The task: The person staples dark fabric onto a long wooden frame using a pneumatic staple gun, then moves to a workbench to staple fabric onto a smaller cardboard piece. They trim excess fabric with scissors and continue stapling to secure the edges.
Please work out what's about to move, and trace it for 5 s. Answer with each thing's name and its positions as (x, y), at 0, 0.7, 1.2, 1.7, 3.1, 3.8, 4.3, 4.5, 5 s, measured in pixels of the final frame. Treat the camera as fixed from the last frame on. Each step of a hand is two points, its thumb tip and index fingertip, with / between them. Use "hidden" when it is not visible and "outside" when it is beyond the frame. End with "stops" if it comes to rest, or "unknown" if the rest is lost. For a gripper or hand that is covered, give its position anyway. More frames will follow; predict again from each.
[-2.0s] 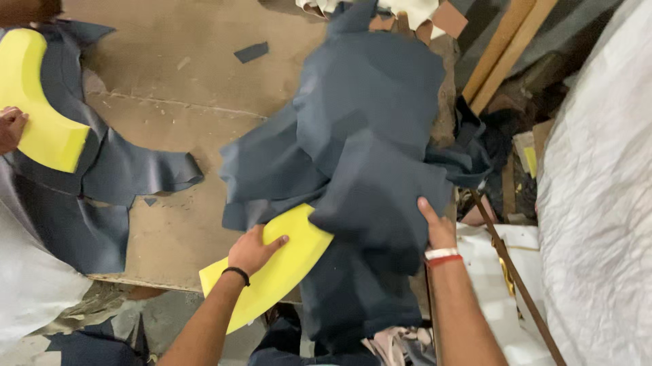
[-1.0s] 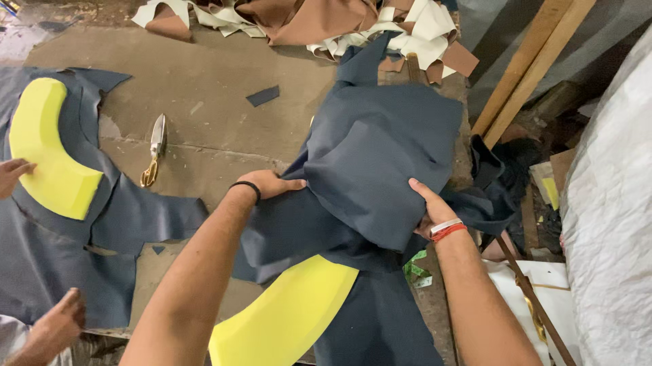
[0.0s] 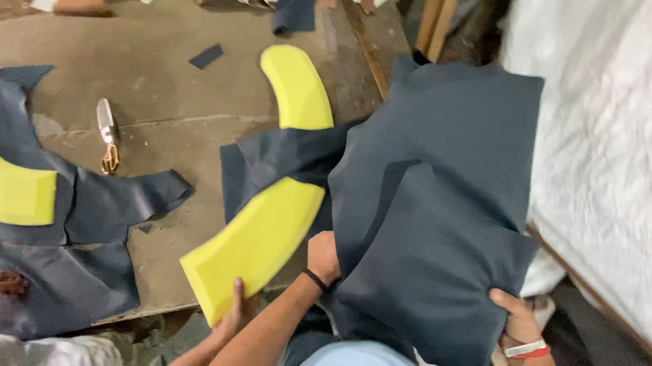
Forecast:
stack of dark grey fabric pieces: (438, 208) (470, 314) (472, 286) (508, 269) (482, 241) (268, 328) outside outside outside
cardboard panel covered in dark fabric: (358, 214) (358, 214) (349, 218) (339, 251) (301, 307) outside outside outside outside
left hand: (361, 248)/(353, 247) (374, 299)/(366, 292) (334, 191)/(326, 171) (335, 242)/(321, 227) (260, 288)/(260, 284) outside outside outside outside
right hand: (499, 292)/(493, 274) (554, 336)/(512, 310) (520, 310)/(484, 295) (515, 289)/(481, 281) (484, 269)/(455, 263) (299, 312)/(291, 304) outside outside outside

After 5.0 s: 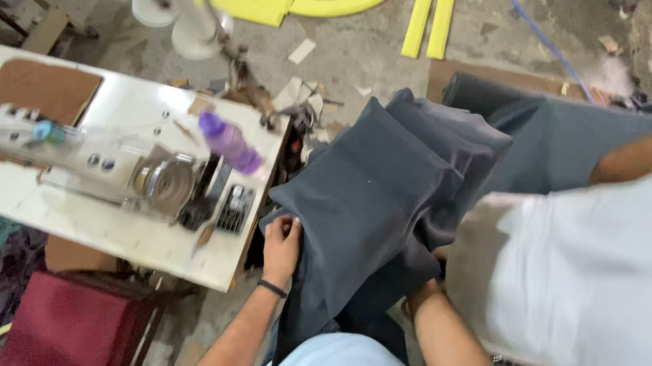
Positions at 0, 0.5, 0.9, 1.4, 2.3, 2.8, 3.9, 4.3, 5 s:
stack of dark grey fabric pieces: (402, 208) (423, 75) (456, 15) outside outside outside outside outside outside
cardboard panel covered in dark fabric: (359, 193) (395, 57) outside outside outside outside outside outside outside
left hand: (297, 223)/(291, 221) (343, 45)/(337, 48) outside outside outside outside outside outside outside
right hand: (402, 200)/(378, 201) (426, 51)/(401, 68) outside outside outside outside outside outside outside

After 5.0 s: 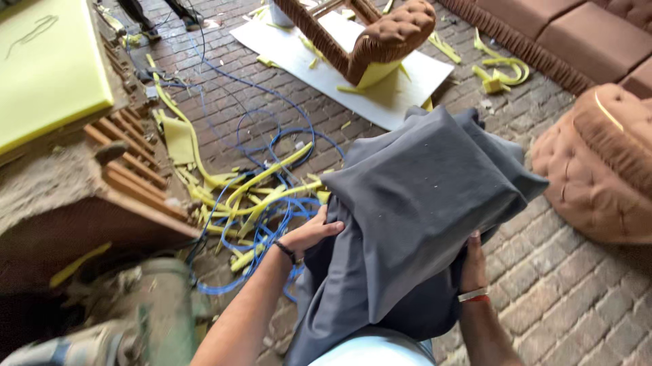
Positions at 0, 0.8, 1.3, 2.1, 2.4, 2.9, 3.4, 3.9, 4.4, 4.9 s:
stack of dark grey fabric pieces: (407, 229) outside outside outside outside outside outside outside outside outside
cardboard panel covered in dark fabric: (420, 193) (339, 5) outside outside outside outside outside outside outside outside
left hand: (346, 226)/(329, 202) (305, 18)/(301, 32) outside outside outside outside outside outside outside outside
right hand: (480, 232)/(459, 228) (381, 14)/(377, 32) outside outside outside outside outside outside outside outside

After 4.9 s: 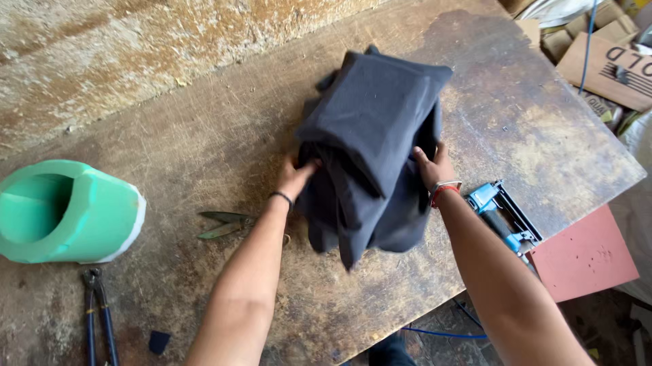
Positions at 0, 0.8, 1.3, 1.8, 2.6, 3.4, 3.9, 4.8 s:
stack of dark grey fabric pieces: (369, 163) (413, 96) (413, 96) (413, 96) (413, 96) (355, 143) (381, 145) (381, 145)
cardboard panel covered in dark fabric: (375, 112) (380, 67) (374, 131) (349, 222) (290, 292) (262, 310) (305, 276) (300, 267)
blue pneumatic staple gun: (502, 217) (519, 160) (502, 159) stops
left hand: (324, 152)/(302, 139) (388, 117)/(355, 73) (380, 214)/(370, 177) (292, 304)/(259, 267) (240, 307)/(233, 300) (236, 338)/(191, 341) (275, 305)/(248, 287) (242, 306)/(244, 287)
right hand: (411, 143)/(427, 139) (478, 169)/(457, 151) (418, 167)/(411, 134) (376, 216)/(355, 208) (348, 317)/(344, 319) (326, 225)/(307, 201) (367, 296)/(364, 252) (360, 293)/(362, 250)

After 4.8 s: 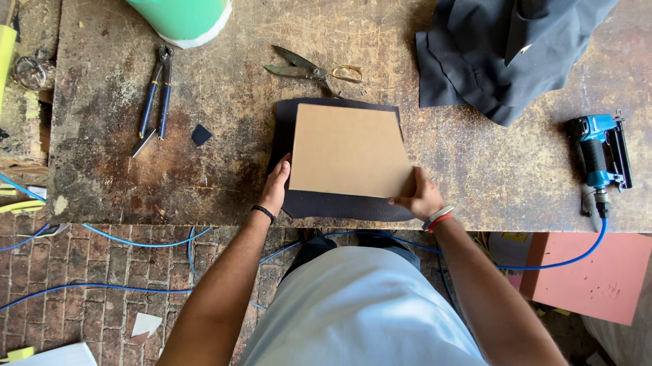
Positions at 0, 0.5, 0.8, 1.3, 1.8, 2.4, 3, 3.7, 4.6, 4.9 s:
cardboard panel covered in dark fabric: (348, 153) (341, 156) (341, 153) (342, 155) (338, 158) (334, 161) (330, 160) (324, 163) stops
blue pneumatic staple gun: (601, 153) (601, 153) (601, 153) (601, 153) (601, 153) (601, 153) (601, 153) (601, 153) (420, 235) (410, 235)
left hand: (289, 155)/(292, 146) (300, 172)/(291, 147) (301, 172)/(292, 147) (353, 171)/(357, 147) (386, 196)/(407, 187) (392, 181)/(394, 155) (395, 186)/(395, 157) (391, 202)/(390, 173) (390, 201)/(396, 171) (394, 200)/(402, 171)
right hand: (388, 203)/(408, 170) (379, 203)/(400, 168) (377, 197)/(402, 156) (410, 204)/(425, 198) (410, 199)/(411, 199) (412, 204)/(412, 211) (392, 206)/(393, 201) (531, 164)/(568, 152) (404, 250)/(407, 258) (397, 249)/(399, 259)

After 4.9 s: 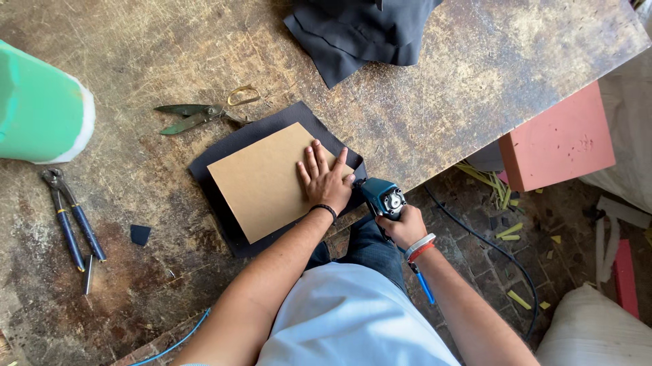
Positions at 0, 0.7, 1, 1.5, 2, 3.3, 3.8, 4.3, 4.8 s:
cardboard panel covered in dark fabric: (273, 181) (271, 181) (273, 178) (292, 176) (297, 176) (311, 191) (316, 184) (311, 193) (266, 199)
blue pneumatic staple gun: (382, 201) (403, 175) (416, 127) (410, 131) (410, 131) (410, 131) (401, 129) (340, 156) (379, 134)
left hand: (353, 176)/(344, 146) (340, 173)/(328, 140) (280, 174)/(267, 150) (272, 199)/(240, 198) (247, 138)/(237, 135) (307, 159)/(299, 132) (309, 157)/(297, 118) (312, 159)/(299, 115) (226, 193)/(197, 180)
right hand: (380, 219)/(387, 225) (397, 195)/(405, 186) (398, 148)/(408, 108) (365, 167)/(363, 153) (288, 181)/(289, 164) (319, 132)/(322, 148) (392, 144)/(415, 115) (349, 169)/(354, 169) (372, 149)/(378, 115)

